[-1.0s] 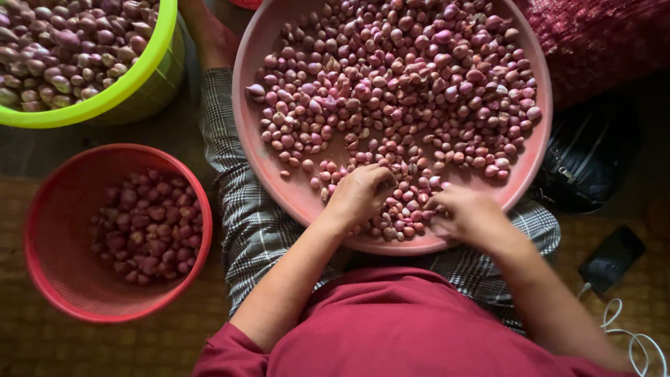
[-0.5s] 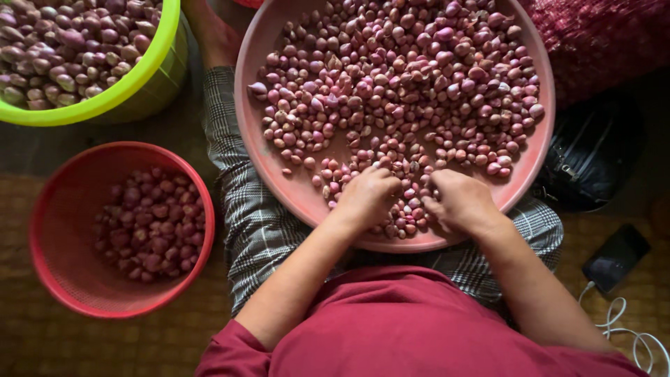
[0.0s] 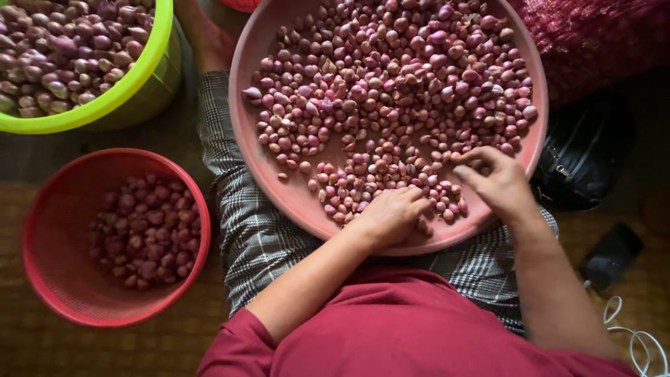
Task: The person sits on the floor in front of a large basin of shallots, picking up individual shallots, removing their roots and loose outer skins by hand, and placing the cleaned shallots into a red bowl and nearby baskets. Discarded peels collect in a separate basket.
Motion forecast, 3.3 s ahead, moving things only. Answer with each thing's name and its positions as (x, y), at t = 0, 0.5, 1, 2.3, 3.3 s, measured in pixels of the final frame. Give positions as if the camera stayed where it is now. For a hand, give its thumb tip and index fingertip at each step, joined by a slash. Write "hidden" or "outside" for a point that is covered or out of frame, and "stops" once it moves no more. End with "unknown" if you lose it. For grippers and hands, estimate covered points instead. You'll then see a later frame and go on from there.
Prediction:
small pink shallot: hidden (380, 181) (381, 196) hidden hidden
left hand: (420, 231)/(425, 213) (383, 178)/(382, 173) (384, 164)/(387, 180) (352, 226)/(355, 218) (365, 166)/(354, 164)
right hand: (458, 169)/(461, 163) (437, 172)/(430, 169) (456, 159)/(450, 142) (426, 178)/(426, 179) (379, 152)/(376, 140)

